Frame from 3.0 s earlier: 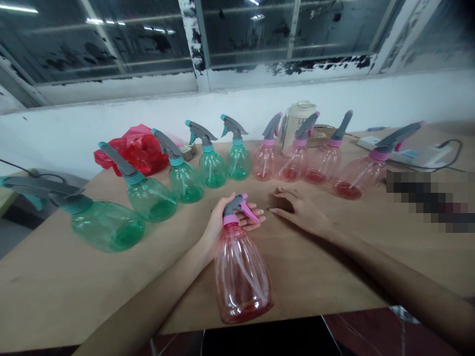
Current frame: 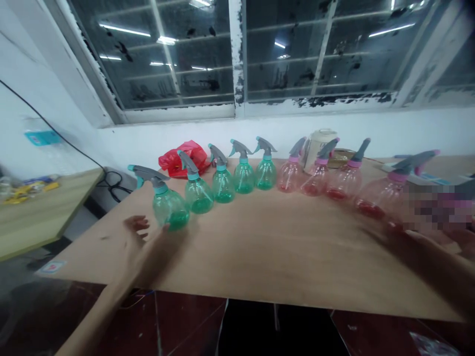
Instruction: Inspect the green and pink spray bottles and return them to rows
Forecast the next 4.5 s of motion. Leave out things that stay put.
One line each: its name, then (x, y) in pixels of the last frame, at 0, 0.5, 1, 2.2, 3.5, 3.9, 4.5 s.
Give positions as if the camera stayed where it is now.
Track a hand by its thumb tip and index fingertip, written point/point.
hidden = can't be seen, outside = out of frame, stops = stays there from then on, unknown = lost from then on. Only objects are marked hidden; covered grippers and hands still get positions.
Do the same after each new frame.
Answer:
green spray bottle: (168, 206) (168, 206) (232, 227) (307, 233) (327, 242) (319, 241) (322, 244)
left hand: (169, 224)/(145, 219) (182, 213)/(173, 207) (244, 251)/(227, 215) (267, 223)/(263, 208) (265, 217)/(262, 204) stops

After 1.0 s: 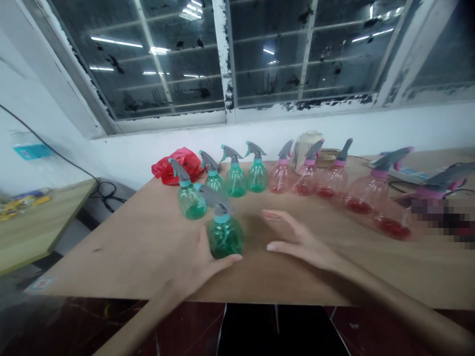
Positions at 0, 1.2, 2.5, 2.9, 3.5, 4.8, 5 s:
green spray bottle: (224, 231) (298, 232) (316, 240) (310, 239) (312, 242) (312, 246) (318, 245)
left hand: (236, 254)/(219, 220) (261, 226)/(257, 210) (258, 219)/(256, 207) stops
right hand: (271, 243)/(266, 212) (280, 197)/(271, 197) (284, 199)/(280, 204) (285, 196)/(278, 201) (286, 196)/(282, 201) (286, 198)/(283, 207) (286, 196)/(280, 208)

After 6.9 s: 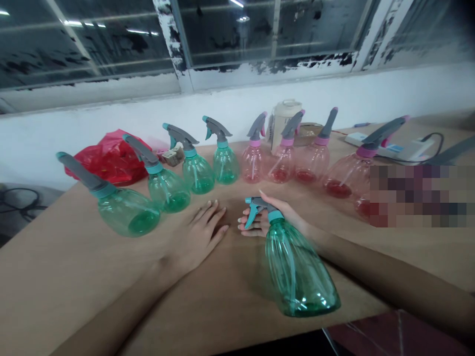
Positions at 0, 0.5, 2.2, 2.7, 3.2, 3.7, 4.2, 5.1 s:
green spray bottle: (298, 264) (301, 273) (93, 311) (65, 267) (67, 268) (68, 268) (63, 261) (63, 261)
green spray bottle: (125, 208) (125, 208) (125, 208) (125, 208) (129, 217) (165, 236) (238, 246) (283, 252)
left hand: (226, 228)/(224, 210) (226, 227)/(224, 211) (132, 313)/(78, 281) (84, 287)/(66, 259) unknown
right hand: (259, 192)/(248, 211) (256, 203)/(255, 215) outside (84, 224)/(111, 201) (72, 228)/(118, 196) (124, 259)/(161, 219) (235, 234)/(233, 217) (261, 189)/(251, 198)

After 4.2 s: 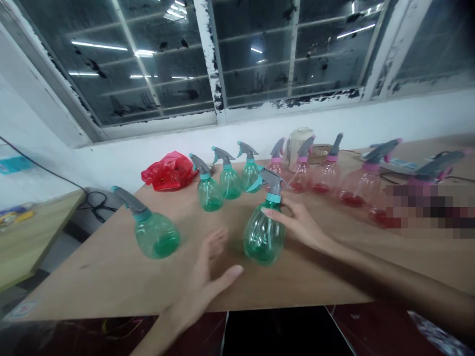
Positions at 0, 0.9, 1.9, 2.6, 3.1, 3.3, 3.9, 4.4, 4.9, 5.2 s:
green spray bottle: (265, 229) (301, 241) (310, 258) (316, 263) (316, 264) (314, 263) (318, 259) (313, 259) (312, 256) (308, 254)
left hand: (232, 264)/(221, 234) (260, 217)/(258, 213) (260, 225)/(255, 213) (260, 228)/(255, 214) (260, 229)/(255, 214) stops
right hand: (266, 213)/(263, 206) (282, 189)/(275, 196) (283, 197)/(272, 206) (283, 200)/(275, 208) (282, 200)/(273, 210) (284, 201)/(282, 211) (287, 194)/(275, 206) (284, 198)/(279, 207) (287, 194)/(276, 206) (287, 195)/(279, 202)

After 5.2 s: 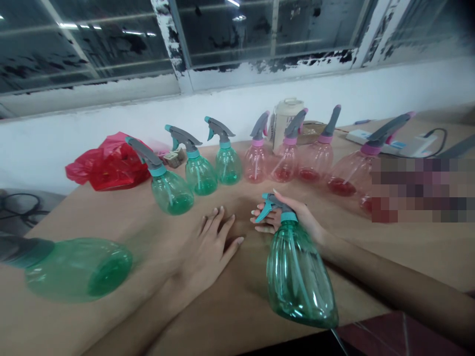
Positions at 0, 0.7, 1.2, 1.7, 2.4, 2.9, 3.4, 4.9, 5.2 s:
green spray bottle: (70, 265) (70, 265) (70, 265) (70, 265) (70, 265) (67, 275) (64, 285) (58, 281) (58, 281)
green spray bottle: (299, 268) (303, 275) (306, 268) (289, 242) (264, 237) (153, 236) (129, 229) (123, 226) (123, 226)
green spray bottle: (171, 189) (171, 189) (171, 189) (171, 189) (171, 189) (171, 189) (171, 189) (233, 215) (262, 215)
left hand: (239, 242)/(234, 218) (240, 241)/(234, 218) (244, 246)/(237, 223) (244, 247)/(238, 223) outside/(109, 336) unknown
right hand: (273, 194)/(262, 204) (273, 197)/(269, 212) (294, 185)/(271, 195) (278, 230)/(272, 192) (262, 269)/(259, 216) (128, 274)/(139, 220) (91, 264)/(120, 203) (222, 232)/(237, 201) (256, 222)/(252, 193)

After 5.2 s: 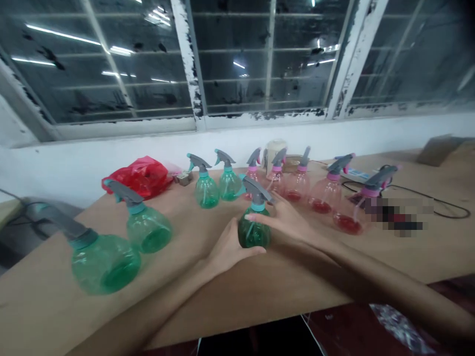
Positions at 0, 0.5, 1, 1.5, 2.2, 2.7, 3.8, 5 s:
green spray bottle: (255, 224) (254, 219) (262, 209) (262, 210) (262, 210) (262, 219) (264, 233) (266, 240)
left hand: (264, 250)/(249, 214) (252, 249)/(243, 211) (246, 236)/(241, 220) stops
right hand: (248, 217)/(247, 201) (237, 195)/(233, 185) (249, 184)/(245, 179) (248, 186)/(245, 175) (248, 185)/(246, 184) (245, 193)/(247, 197) (247, 184)/(247, 199) (246, 183)/(236, 194)

